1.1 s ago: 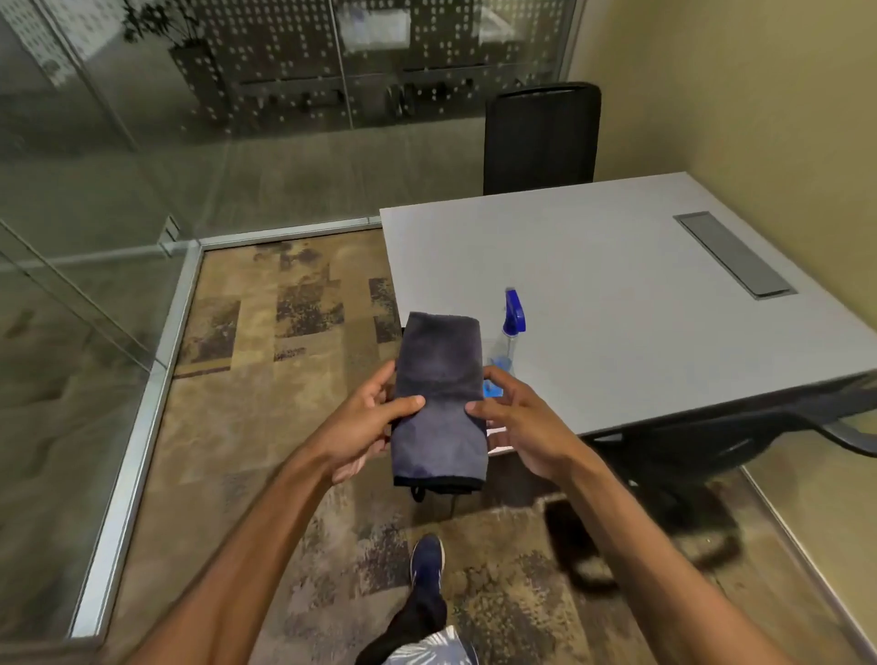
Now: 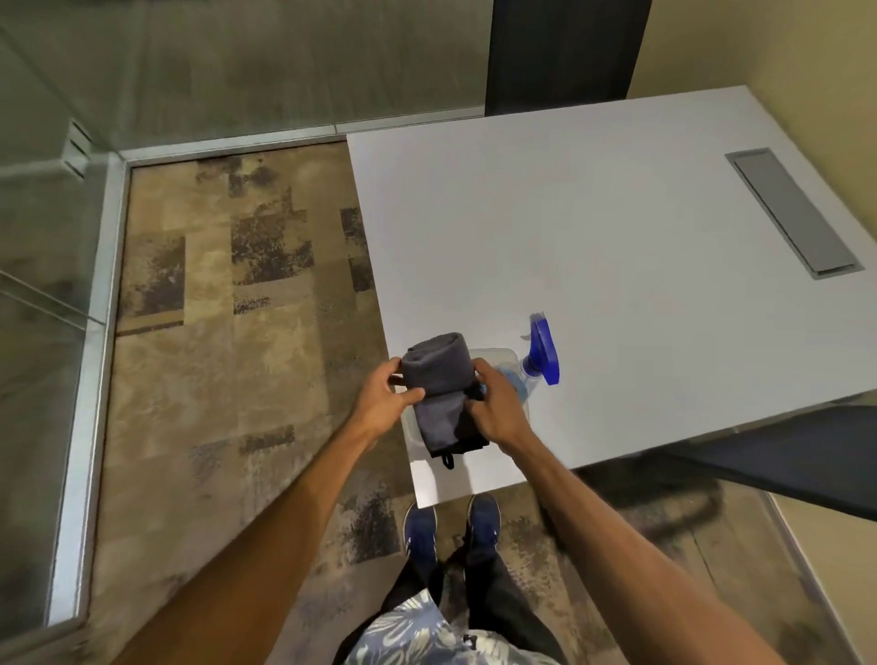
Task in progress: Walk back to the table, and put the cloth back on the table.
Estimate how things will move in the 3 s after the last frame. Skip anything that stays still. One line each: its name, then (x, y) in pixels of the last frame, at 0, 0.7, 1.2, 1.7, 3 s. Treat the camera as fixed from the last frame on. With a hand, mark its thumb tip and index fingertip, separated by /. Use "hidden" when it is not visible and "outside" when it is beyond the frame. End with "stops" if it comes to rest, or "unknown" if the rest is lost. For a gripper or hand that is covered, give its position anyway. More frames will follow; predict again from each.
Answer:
left hand: (423, 391)/(417, 361) (408, 373)/(420, 348) (408, 370)/(420, 350) (412, 370)/(417, 352) (415, 362)/(402, 326)
right hand: (472, 381)/(465, 378) (445, 416)/(459, 381) unknown

